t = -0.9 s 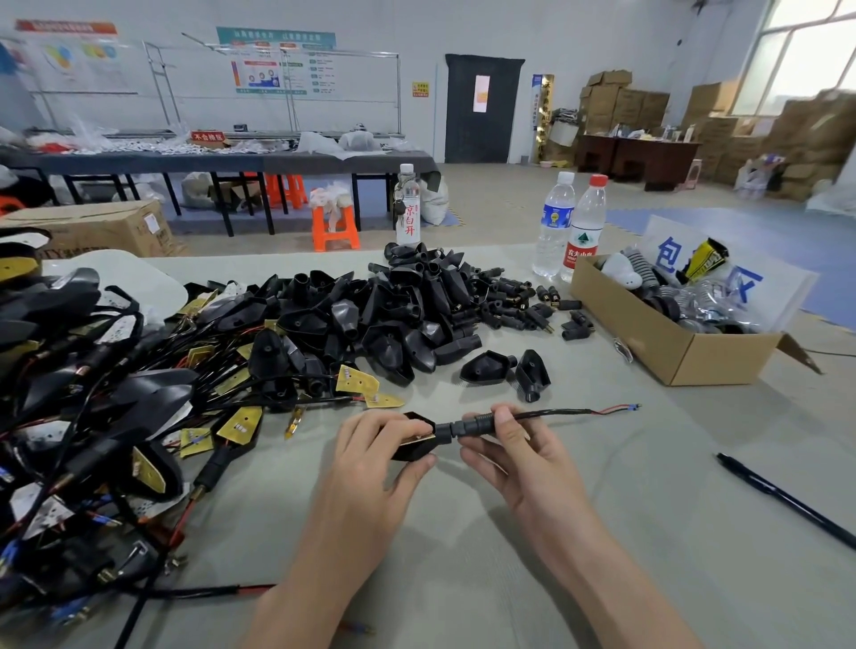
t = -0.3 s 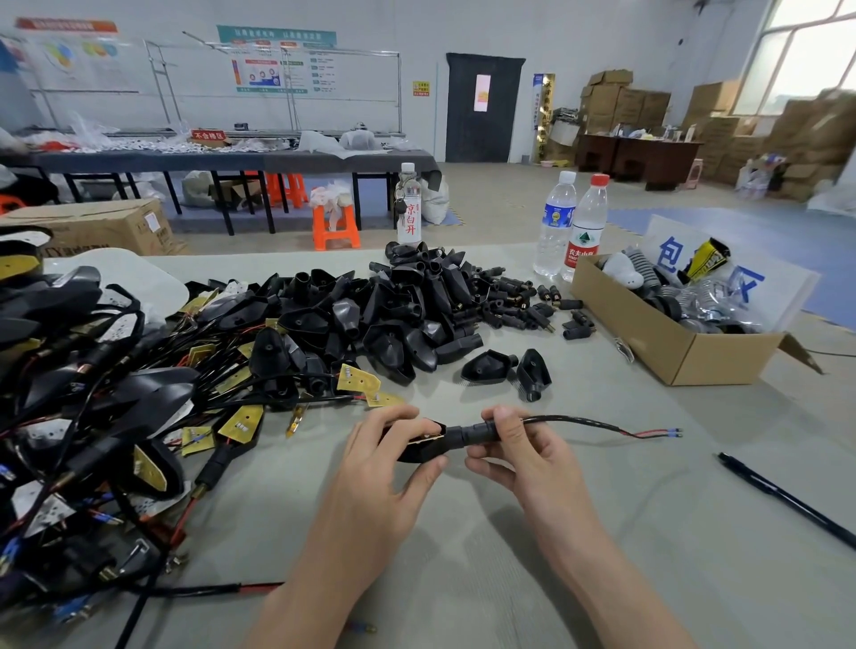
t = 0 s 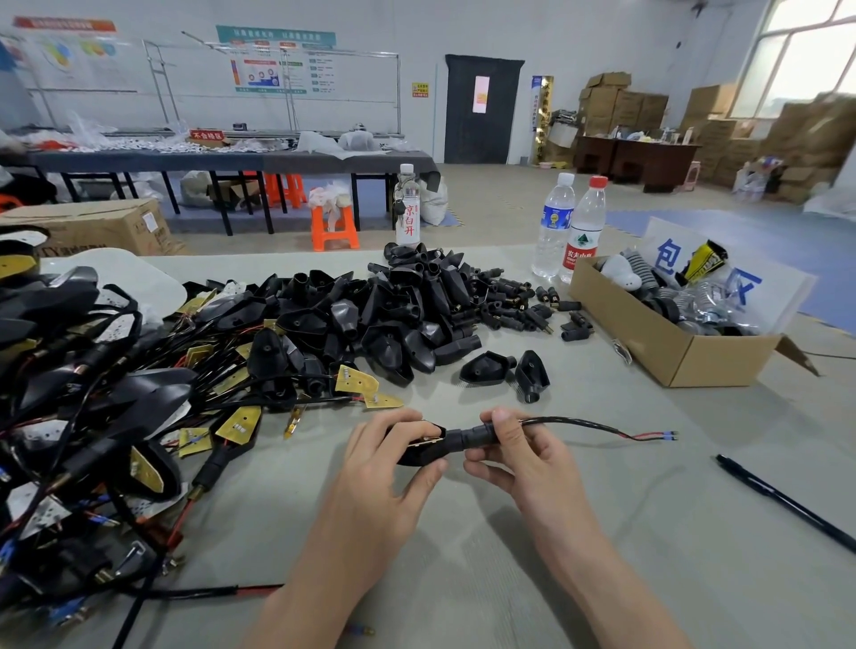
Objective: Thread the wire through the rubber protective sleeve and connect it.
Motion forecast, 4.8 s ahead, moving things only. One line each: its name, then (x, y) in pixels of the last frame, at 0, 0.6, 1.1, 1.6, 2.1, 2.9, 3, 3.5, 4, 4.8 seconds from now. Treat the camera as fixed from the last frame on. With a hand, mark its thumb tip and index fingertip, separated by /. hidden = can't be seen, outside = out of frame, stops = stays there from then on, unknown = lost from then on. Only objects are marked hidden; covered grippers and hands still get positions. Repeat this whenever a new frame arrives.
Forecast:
black turn signal with rubber sleeve and wire: (455, 440) (454, 441) (455, 443) (458, 443) (467, 446) (481, 456) (480, 449) (488, 426) (484, 435) (477, 429)
left hand: (444, 463)/(440, 433) (443, 463)/(439, 424) (431, 464)/(422, 408) (443, 462)/(426, 405) (452, 456)/(433, 411) (425, 457)/(450, 443) (437, 463)/(458, 446) (432, 457)/(447, 441) (430, 461)/(437, 422) (425, 469)/(447, 429)
right hand: (498, 410)/(479, 421) (497, 414)/(471, 420) (502, 417)/(469, 421) (506, 410)/(462, 422) (508, 410)/(470, 417) (533, 403)/(489, 408) (537, 404)/(492, 406) (554, 400)/(519, 395) (563, 402)/(524, 401) (523, 413)/(501, 399)

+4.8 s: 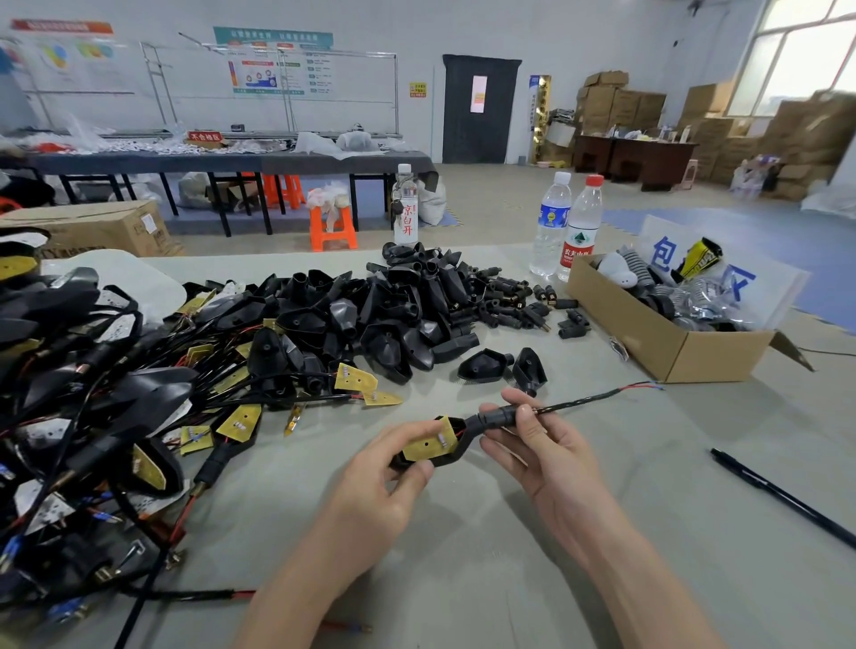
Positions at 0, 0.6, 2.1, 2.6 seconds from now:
black turn signal with rubber sleeve and wire: (475, 424) (477, 429) (352, 434) (170, 476)
left hand: (424, 465)/(445, 425) (420, 454)/(443, 422) (283, 489)/(293, 441) (73, 549)/(55, 488)
right hand: (521, 408)/(498, 395) (516, 403)/(500, 420) (434, 377)/(414, 406) (288, 407)/(267, 436)

